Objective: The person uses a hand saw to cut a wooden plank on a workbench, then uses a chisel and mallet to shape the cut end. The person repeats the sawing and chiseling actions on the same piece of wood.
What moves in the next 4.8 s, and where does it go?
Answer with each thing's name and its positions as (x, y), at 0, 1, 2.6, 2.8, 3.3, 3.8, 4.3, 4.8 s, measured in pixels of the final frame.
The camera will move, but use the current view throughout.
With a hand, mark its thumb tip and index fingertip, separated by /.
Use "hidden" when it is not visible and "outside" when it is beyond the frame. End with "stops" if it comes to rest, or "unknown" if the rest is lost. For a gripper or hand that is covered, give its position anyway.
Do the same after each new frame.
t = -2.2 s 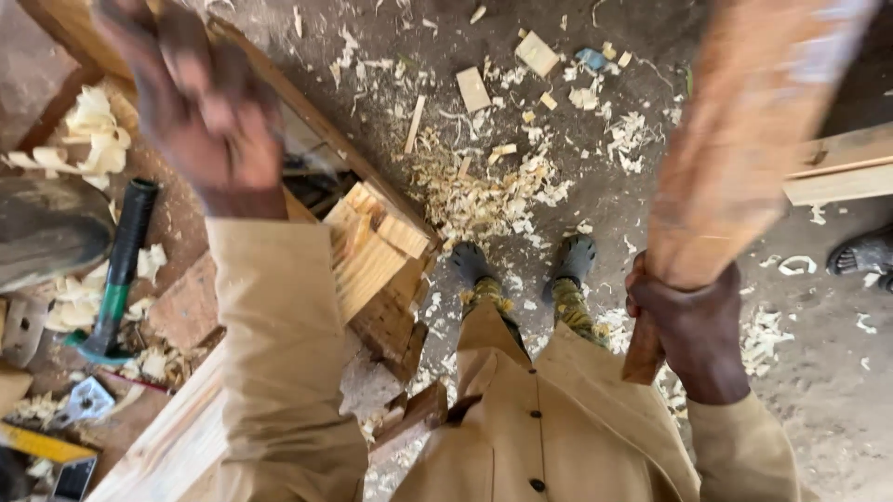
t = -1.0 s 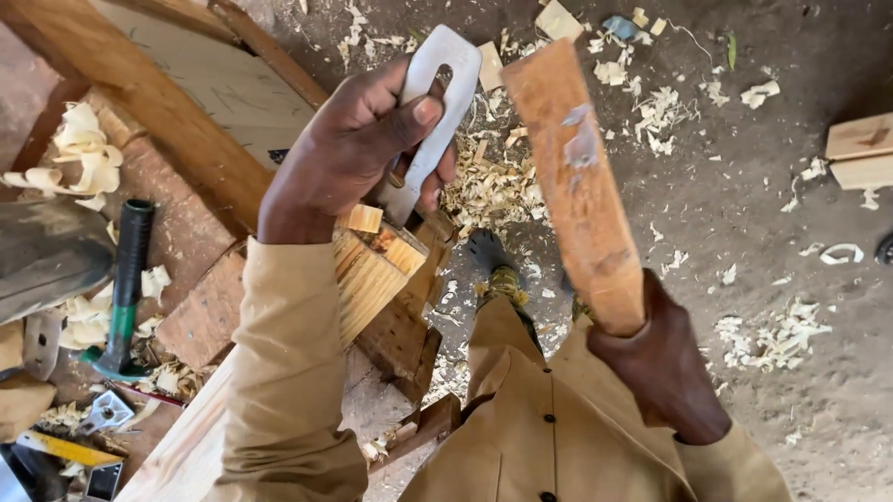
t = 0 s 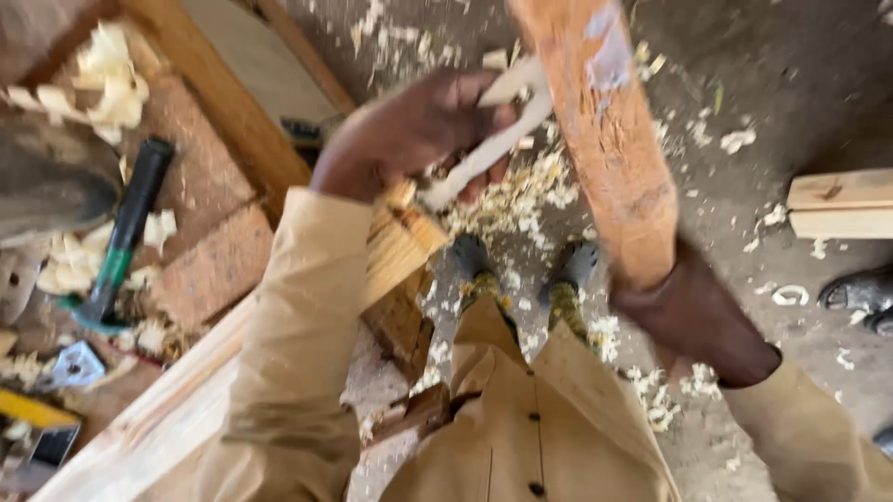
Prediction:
wooden mallet: (611, 153) (655, 247) (37, 389) stops
slotted metal chisel blade: (495, 132) outside outside outside stops
hand saw with yellow wooden handle: hidden hidden hidden hidden (382, 379) (481, 314) (520, 371) (503, 385)
long pale wooden plank: (209, 376) (209, 376) (209, 376) (209, 376) (209, 376) (204, 322) (214, 311) (198, 318)
left hand: (518, 111)/(514, 116) outside (107, 231)/(80, 208) (124, 311)/(111, 283) (164, 318)/(177, 331) (343, 258)/(262, 203) (345, 250)/(254, 198) (331, 251)/(241, 195)
right hand: (660, 266)/(638, 239) (630, 342)/(632, 344) (164, 255)/(164, 250) (187, 283)/(133, 222) (537, 413)/(548, 368) (598, 460)/(596, 370) outside/(634, 428) outside/(614, 447)

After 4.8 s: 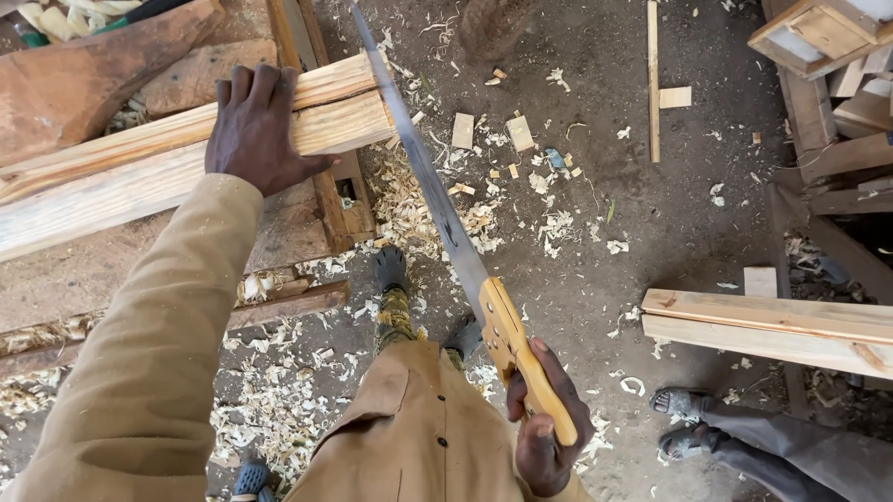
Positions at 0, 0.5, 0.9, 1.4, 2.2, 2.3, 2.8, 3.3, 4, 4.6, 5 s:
hand saw with yellow wooden handle: (467, 265) (452, 246) (398, 126) (403, 110) (459, 214) (421, 118) (498, 198) (445, 214) (118, 150) (181, 129) (181, 129)
long pale wooden plank: (181, 165) (160, 161) (127, 153) (129, 170) (136, 191) (157, 179) (159, 187) (33, 259) (95, 257) (202, 251) (210, 245)
left hand: (333, 166)/(287, 80) (327, 161)/(285, 77) (315, 165)/(279, 84) (333, 162)/(298, 81) (340, 166)/(305, 90) (341, 171)/(306, 96) (352, 167)/(301, 98) (239, 197)/(207, 176) (127, 294)/(38, 256) (169, 298)/(81, 252) (168, 293)/(72, 264)
right hand: (545, 415)/(531, 343) (518, 380)/(515, 326) (445, 237)/(442, 199) (428, 186)/(429, 147) (505, 307)/(501, 262) (457, 190)/(450, 159) (544, 341)/(541, 289) (483, 410)/(489, 335) (195, 139)/(157, 111) (418, 135)/(448, 163) (448, 149)/(457, 185)

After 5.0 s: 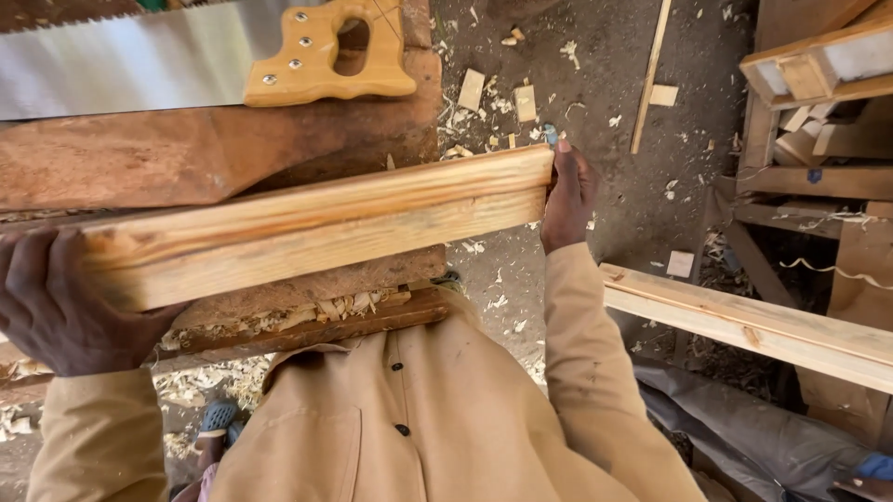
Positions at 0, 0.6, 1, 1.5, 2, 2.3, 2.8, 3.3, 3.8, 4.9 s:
wooden mallet: (174, 153) (174, 153) (174, 153) (174, 153) (174, 153) (174, 153) (174, 153) (174, 153) (174, 153) (221, 112)
long pale wooden plank: (286, 230) (311, 247) (294, 239) (294, 227) (109, 231) (94, 227) (97, 258) (158, 241) (319, 213) (206, 217)
left hand: (209, 276)/(69, 234) (204, 314)/(143, 288) (202, 292)/(75, 235) (305, 273)/(235, 214) (463, 164)/(464, 135) (445, 168)/(447, 156) (454, 201)/(455, 176) (447, 223)/(443, 201) (301, 234)/(236, 199) (238, 207)/(236, 197)
right hand: (565, 146)/(563, 186) (563, 199)/(567, 180) (579, 184)/(588, 194) (536, 151)/(529, 174) (509, 168)/(507, 145) (480, 172)/(477, 141) (519, 169)/(530, 163) (592, 170)/(559, 152) (634, 168)/(596, 163) (353, 160)/(352, 81)

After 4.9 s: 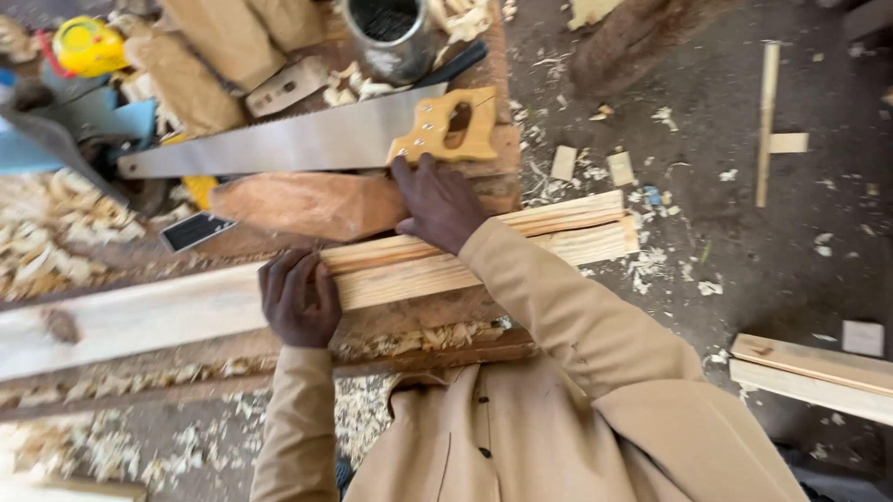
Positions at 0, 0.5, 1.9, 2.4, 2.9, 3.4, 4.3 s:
wooden mallet: (328, 205) (434, 207) (667, 219) (757, 308) (697, 325) (674, 329) (700, 293)
slotted metal chisel blade: hidden (220, 171) (281, 200) (220, 197) (290, 168) (742, 185) (739, 208)
long pale wooden plank: (321, 283) (346, 274) stops
left hand: (323, 262)/(322, 255) (317, 174)/(330, 165) (281, 169)/(194, 169) (205, 171)/(214, 180) (303, 158)/(301, 138) (774, 182)/(743, 185) (745, 210)/(736, 223)
right hand: (406, 228)/(404, 175) (531, 252)/(527, 194) (618, 324)/(647, 306) (701, 373)/(740, 355) (700, 402)/(715, 379) (671, 396)/(706, 386) (670, 374)/(673, 365)

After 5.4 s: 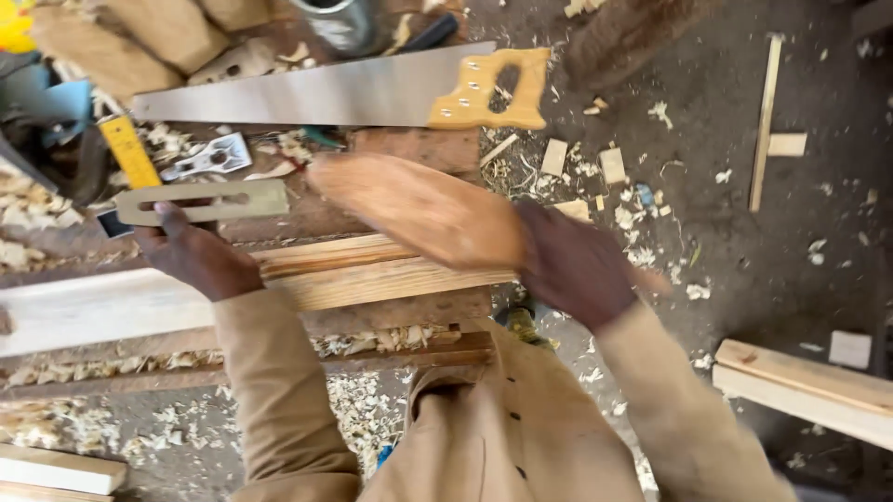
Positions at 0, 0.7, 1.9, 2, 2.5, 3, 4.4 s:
wooden mallet: (440, 216) (287, 152) stops
hand saw with yellow wooden handle: (370, 92) (417, 107) (591, 297) (601, 332) (599, 312) (572, 264) (608, 269)
long pale wooden plank: (300, 276) (356, 253) (396, 174) (396, 188) (368, 195) (345, 183) (240, 209)
left hand: (163, 206)/(142, 205) (429, 266)/(385, 218) (464, 234)/(449, 145) (464, 234)/(445, 146) (457, 231)/(442, 144) (428, 226)/(418, 145) (435, 217)/(424, 139)
right hand: (520, 265)/(512, 201) (581, 137)/(597, 134) (671, 443)/(665, 396) (681, 469)/(676, 425) (677, 424)/(664, 378) (637, 389)/(631, 342) (654, 478)/(652, 410)

